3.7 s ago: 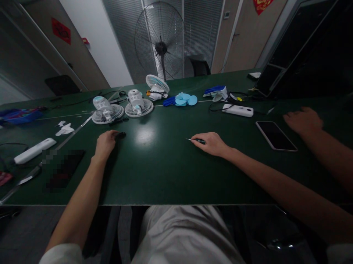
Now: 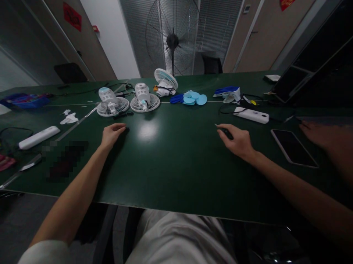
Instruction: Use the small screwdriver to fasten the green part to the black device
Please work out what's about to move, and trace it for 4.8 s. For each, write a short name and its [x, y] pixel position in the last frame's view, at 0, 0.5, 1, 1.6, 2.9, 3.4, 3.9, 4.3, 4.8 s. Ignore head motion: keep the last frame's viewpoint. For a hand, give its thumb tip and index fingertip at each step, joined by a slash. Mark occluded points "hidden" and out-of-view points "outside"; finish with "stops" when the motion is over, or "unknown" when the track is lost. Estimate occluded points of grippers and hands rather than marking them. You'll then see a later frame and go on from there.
small screwdriver: [224, 131] [190, 142] [193, 148] [193, 151] [193, 145] [193, 152] [202, 138] [205, 133] [207, 131]
small black device: [126, 129] [172, 143] [172, 147] [172, 149] [174, 151] [172, 150] [166, 141] [159, 137] [163, 138]
small green part: hidden [176, 144] [178, 148] [178, 150] [178, 151] [177, 151] [173, 152] [170, 153] hidden
left hand: [126, 128]/[125, 125] [176, 146]/[179, 136] [176, 150]/[179, 147] [176, 151]/[180, 149] [178, 154]/[180, 151] [178, 153]/[180, 150] [170, 143]/[172, 139] [162, 139]/[164, 136] [171, 154]/[173, 154]
right hand: [219, 135]/[216, 127] [190, 145]/[185, 140] [191, 150]/[185, 145] [191, 154]/[185, 150] [189, 146]/[183, 144] [190, 153]/[184, 150] [199, 139]/[195, 135] [203, 134]/[201, 131] [204, 132]/[203, 129]

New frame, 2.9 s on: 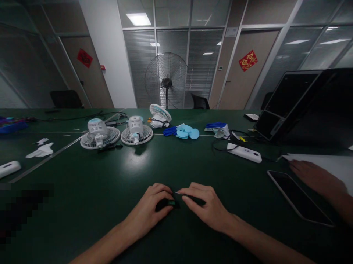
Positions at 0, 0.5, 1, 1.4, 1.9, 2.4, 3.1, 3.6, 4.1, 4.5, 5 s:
small screwdriver: [191, 197] [190, 205] [199, 183] [202, 175] stops
small black device: [167, 204] [164, 202] [157, 189] [149, 182] [154, 183] [154, 183] [154, 183] [154, 183] [110, 166] stops
small green part: [172, 202] [170, 202] [165, 204] [161, 205] hidden hidden hidden hidden hidden hidden hidden
left hand: [171, 208]/[175, 204] [171, 207]/[175, 202] [162, 192]/[165, 186] [153, 184]/[155, 179] [163, 209]/[165, 208] [160, 197]/[162, 196] [111, 165]/[111, 160] [105, 161]/[104, 158] [108, 163]/[108, 159] stops
right hand: [185, 199]/[178, 195] [186, 207]/[179, 202] [197, 185]/[191, 178] [200, 177]/[197, 172] [201, 174]/[199, 169] stops

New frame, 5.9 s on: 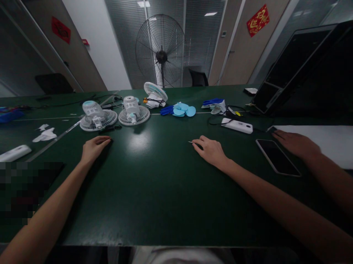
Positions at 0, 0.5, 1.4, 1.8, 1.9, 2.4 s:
small screwdriver: [197, 144] [197, 145] [192, 158] [195, 165] stops
small black device: [110, 141] [111, 142] [174, 164] stops
left hand: [111, 141]/[109, 138] [111, 142]/[109, 140] [179, 168]/[181, 160] [177, 168]/[179, 164] stops
right hand: [195, 145]/[193, 142] [195, 145]/[193, 142] [189, 161]/[185, 157] [191, 166]/[187, 165] stops

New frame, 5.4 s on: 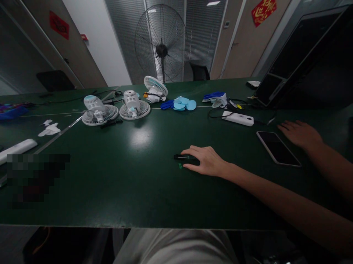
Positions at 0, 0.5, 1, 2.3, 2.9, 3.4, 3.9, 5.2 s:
small screwdriver: [190, 158] [191, 159] [191, 158] [197, 148] stops
small black device: [179, 157] [179, 157] [179, 157] [114, 139] [113, 138] [114, 138] stops
right hand: [186, 167]/[182, 154] [186, 167]/[183, 155] [187, 165]/[183, 154] [192, 151]/[188, 146] stops

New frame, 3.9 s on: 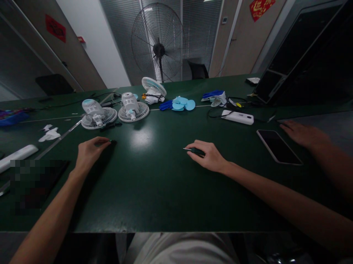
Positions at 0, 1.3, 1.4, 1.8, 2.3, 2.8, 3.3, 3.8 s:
small screwdriver: [195, 150] [194, 151] [194, 150] [195, 151] [192, 159] [193, 159] [190, 160] [193, 155]
small black device: [113, 142] [115, 142] [120, 142] [168, 159] [170, 161] stops
left hand: [111, 144]/[109, 141] [115, 145]/[115, 142] [121, 144]/[122, 142] [171, 162]/[174, 159] [175, 165]/[177, 161] stops
right hand: [190, 154]/[186, 149] [189, 155]/[185, 150] [190, 154]/[186, 149] [190, 154]/[186, 149] [189, 162]/[186, 158] [190, 162]/[188, 159] [187, 162]/[185, 159] [190, 156]/[188, 153]

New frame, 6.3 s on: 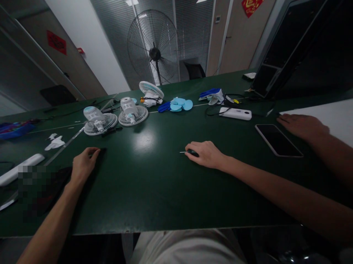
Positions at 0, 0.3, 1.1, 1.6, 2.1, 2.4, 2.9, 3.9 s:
small black device: [102, 151] [103, 151] [102, 151] [101, 151] [101, 150] [102, 151] [100, 149] [175, 160]
left hand: [100, 152]/[98, 151] [102, 151]/[100, 150] [101, 150]/[98, 151] [100, 149]/[98, 150] [99, 149]/[97, 150] [101, 150]/[99, 151] [102, 149]/[99, 148] [181, 164]/[182, 159]

